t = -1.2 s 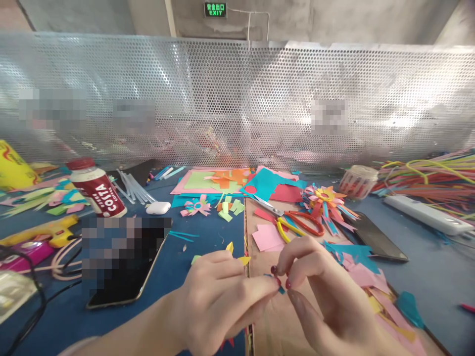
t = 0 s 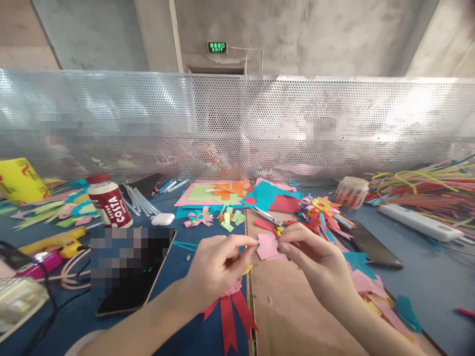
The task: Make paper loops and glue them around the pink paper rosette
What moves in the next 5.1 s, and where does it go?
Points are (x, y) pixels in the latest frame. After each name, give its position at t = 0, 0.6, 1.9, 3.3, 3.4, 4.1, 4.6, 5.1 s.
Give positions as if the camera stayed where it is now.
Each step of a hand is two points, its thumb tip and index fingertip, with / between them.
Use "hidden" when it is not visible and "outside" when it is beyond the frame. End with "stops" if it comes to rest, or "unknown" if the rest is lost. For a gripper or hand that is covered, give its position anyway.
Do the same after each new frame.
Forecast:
thin blue paper strip: (259, 243) (259, 245) (284, 265) (279, 272) (280, 270) (275, 268) (274, 259) (275, 250)
left hand: (251, 246)/(255, 247) (253, 243)/(254, 248) (259, 261)/(270, 274) unknown
right hand: (283, 247)/(280, 248) (278, 241)/(278, 251) (288, 252)/(290, 266) (281, 257)/(284, 272) (281, 258)/(283, 272) (276, 259)/(281, 270) (279, 253)/(279, 264) (280, 240)/(283, 259)

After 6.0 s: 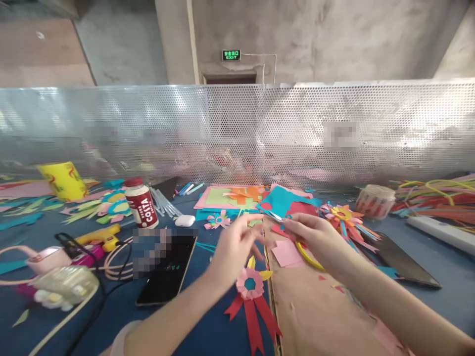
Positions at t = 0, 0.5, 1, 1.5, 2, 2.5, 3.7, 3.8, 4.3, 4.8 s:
thin blue paper strip: (283, 227) (233, 249) (219, 252) (228, 242) (236, 239) hidden hidden hidden hidden hidden
thin blue paper strip: (206, 245) (209, 247) (212, 249) (215, 236) (223, 231) (223, 218) (216, 208) (217, 207) (201, 198) (224, 214)
left hand: (260, 225)/(262, 219) (213, 252)/(215, 247) (217, 246)/(211, 248) (215, 239)/(217, 240) (224, 239)/(227, 245) (221, 225)/(225, 228) (215, 219)/(216, 222) (215, 218)/(217, 221) (197, 206)/(201, 208) (219, 215)/(222, 208)
right hand: (284, 222)/(285, 235) (234, 250)/(243, 251) (221, 253)/(222, 251) (227, 241)/(229, 243) (235, 226)/(239, 230) (244, 224)/(241, 226) (234, 228)/(236, 225) (235, 227)/(237, 227) (229, 223)/(232, 226) (238, 216)/(237, 219)

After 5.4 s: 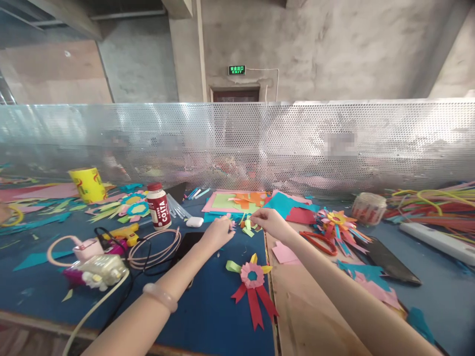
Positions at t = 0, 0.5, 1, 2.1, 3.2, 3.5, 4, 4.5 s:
thin blue paper strip: (239, 223) (244, 226) (247, 228) (238, 223) (256, 219) (259, 223) (275, 238) (277, 240)
left hand: (233, 232)/(234, 233) (236, 228)/(235, 234) (241, 227)/(240, 232) (238, 224)/(239, 227) (263, 231)/(275, 233) (267, 238)/(274, 244) (273, 242)/(285, 248) (273, 240)/(280, 250)
right hand: (251, 220)/(251, 223) (256, 225)/(257, 228) (256, 231)/(258, 235) (237, 228)/(238, 222) (275, 237)/(268, 238) (279, 237)/(273, 241) (283, 239)/(281, 252) (288, 241)/(281, 246)

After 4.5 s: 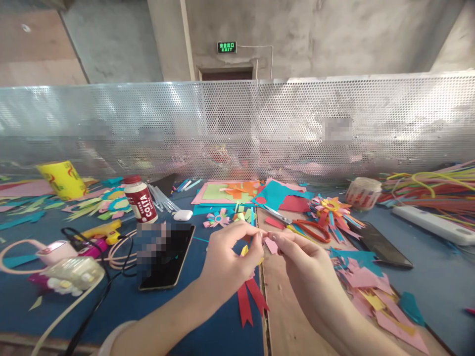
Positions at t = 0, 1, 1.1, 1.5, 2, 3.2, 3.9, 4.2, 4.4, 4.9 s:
thin blue paper strip: (264, 234) (278, 227) (279, 228) (279, 228) (277, 229) (276, 225) (272, 234) (272, 251) (272, 253) (266, 239)
left hand: (259, 235)/(268, 246) (273, 226)/(280, 231) (277, 230)/(282, 231) (277, 231)/(282, 235) (272, 232)/(278, 238) (268, 252)/(280, 256) (267, 248)/(266, 250) (267, 259)/(267, 260) (268, 260)/(265, 261) (264, 248)/(264, 243)
right hand: (276, 236)/(268, 242) (287, 228)/(278, 230) (289, 227)/(279, 233) (288, 228)/(278, 234) (285, 231)/(276, 234) (286, 207)/(285, 213) (285, 210)/(278, 227) (281, 248)/(279, 253) (283, 254)/(278, 260) (274, 244)/(272, 247)

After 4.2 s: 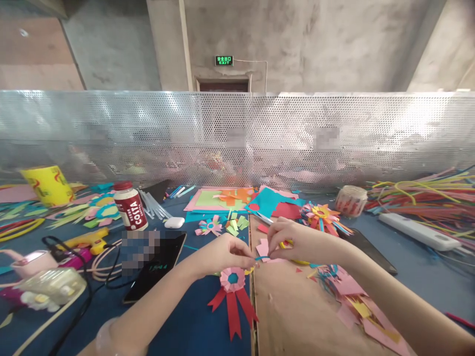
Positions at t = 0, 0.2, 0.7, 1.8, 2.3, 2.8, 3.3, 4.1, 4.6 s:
thin blue paper strip: (262, 259) (261, 262) (257, 247) (252, 242) (254, 243) (254, 242) (253, 240) (255, 244) (251, 240)
left hand: (257, 268)/(257, 268) (258, 269)/(255, 270) (255, 256)/(255, 252) (256, 243)/(252, 242) (257, 243)/(252, 242) (256, 245)/(252, 242) (254, 245)/(252, 234) (255, 248)/(250, 232) (249, 241)/(245, 225)
right hand: (271, 256)/(269, 261) (272, 262)/(268, 268) (264, 252)/(262, 255) (256, 239)/(257, 251) (259, 240)/(261, 253) (257, 243)/(258, 252) (260, 243)/(260, 257) stops

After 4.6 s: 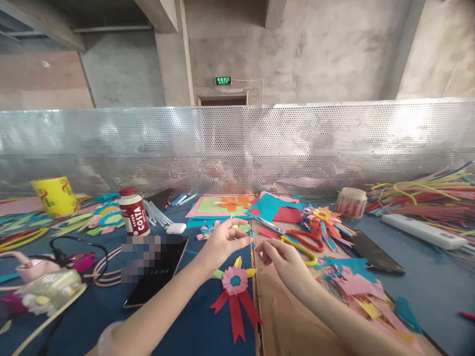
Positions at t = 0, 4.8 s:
thin blue paper strip: (252, 238) (204, 209)
left hand: (250, 238)/(246, 224) (199, 209)/(194, 198)
right hand: (263, 240)/(259, 254) (206, 204)/(204, 210)

